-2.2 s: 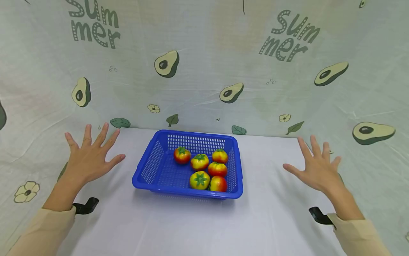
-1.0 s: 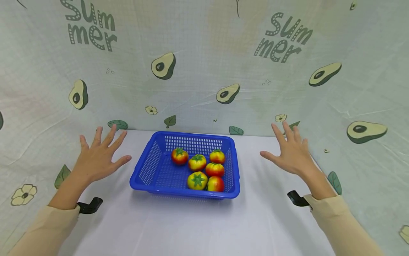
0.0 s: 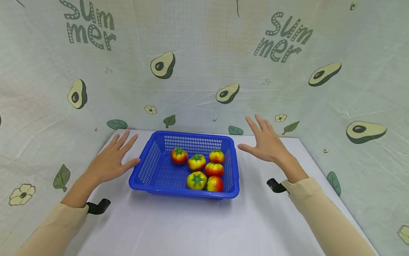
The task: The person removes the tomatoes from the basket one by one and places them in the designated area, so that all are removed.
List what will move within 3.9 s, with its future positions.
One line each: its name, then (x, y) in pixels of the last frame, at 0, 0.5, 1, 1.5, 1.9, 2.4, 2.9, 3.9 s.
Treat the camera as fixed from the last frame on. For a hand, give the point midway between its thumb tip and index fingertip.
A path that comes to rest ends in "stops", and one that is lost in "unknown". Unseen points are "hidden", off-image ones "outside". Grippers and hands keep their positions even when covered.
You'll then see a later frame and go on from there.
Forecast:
left hand: (135, 149) (139, 149) (142, 152) (144, 155) (145, 157) (145, 161) (144, 163) (143, 164)

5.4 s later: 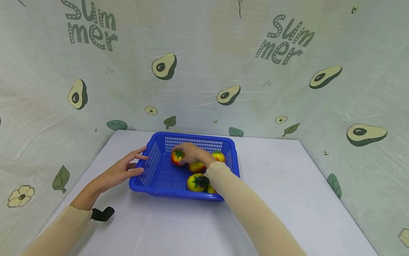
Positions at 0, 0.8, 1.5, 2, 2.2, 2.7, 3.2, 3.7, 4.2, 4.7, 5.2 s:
red and yellow tomato: (178, 157) (192, 145) (219, 138) (241, 138) (247, 139) (252, 146) (255, 151) (255, 155) stops
right hand: (175, 158) (189, 147) (217, 138) (241, 137) (247, 139) (253, 146) (255, 152) (255, 156) (255, 158) (254, 159) (253, 153)

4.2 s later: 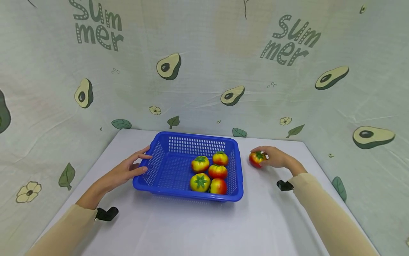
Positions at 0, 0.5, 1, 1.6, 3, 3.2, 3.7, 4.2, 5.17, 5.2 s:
right hand: (258, 160) (258, 160) (256, 154) (245, 144) (201, 155) (198, 157) (196, 161) (196, 163) stops

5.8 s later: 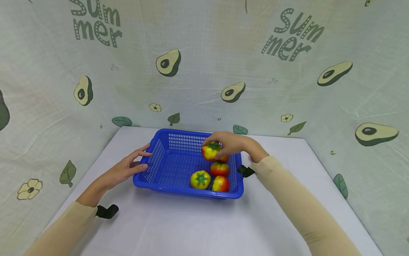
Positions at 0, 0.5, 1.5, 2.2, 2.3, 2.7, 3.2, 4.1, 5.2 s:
yellow and red tomato: (212, 151) (236, 145) (275, 153) (282, 155) (283, 156) (280, 158) stops
right hand: (210, 153) (235, 148) (276, 155) (283, 156) (283, 157) (281, 158) (279, 160) (280, 155) (242, 142)

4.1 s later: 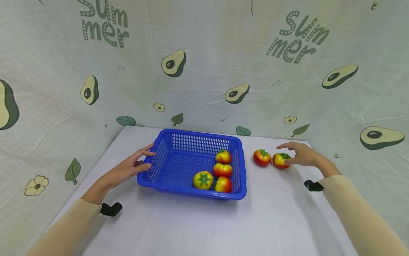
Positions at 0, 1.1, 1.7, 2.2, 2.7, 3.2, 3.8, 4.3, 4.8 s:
mostly yellow tomato: (203, 181) (203, 181) (203, 181) (203, 181) (203, 181) (202, 181) (200, 181) (204, 169) (221, 155)
right hand: (283, 157) (245, 143) (217, 157) (205, 171) (201, 180) (200, 188) (198, 188) (202, 175) (219, 159)

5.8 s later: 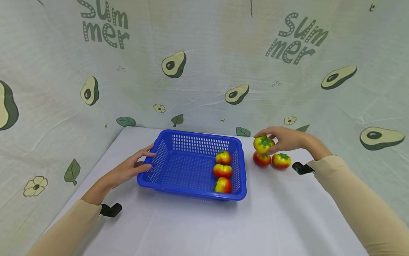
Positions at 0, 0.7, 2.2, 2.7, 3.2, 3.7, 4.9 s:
mostly yellow tomato: (264, 144) (290, 148) (303, 160) (304, 163) (304, 162) (305, 162) hidden
right hand: (263, 147) (288, 149) (305, 159) (304, 163) (306, 162) (303, 155) (239, 144)

